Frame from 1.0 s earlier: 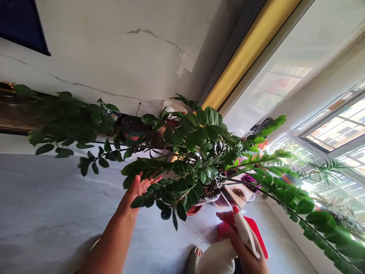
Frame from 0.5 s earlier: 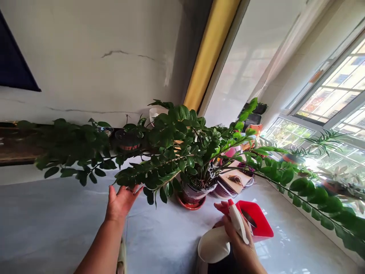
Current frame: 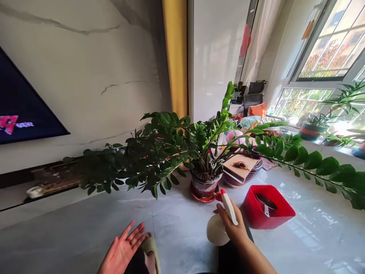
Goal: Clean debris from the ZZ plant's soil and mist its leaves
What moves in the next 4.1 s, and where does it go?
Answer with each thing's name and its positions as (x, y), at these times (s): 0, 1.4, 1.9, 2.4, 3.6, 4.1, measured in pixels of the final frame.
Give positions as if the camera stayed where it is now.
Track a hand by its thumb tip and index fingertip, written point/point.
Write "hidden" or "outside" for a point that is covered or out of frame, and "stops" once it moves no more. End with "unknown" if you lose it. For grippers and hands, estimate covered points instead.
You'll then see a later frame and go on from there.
white spray bottle with red nozzle: (221, 224) (167, 257) (107, 246) (146, 228) hidden (182, 264)
left hand: (123, 234)/(134, 219) (173, 229)/(170, 211) (107, 214)/(112, 202) (143, 194)/(143, 183) unknown

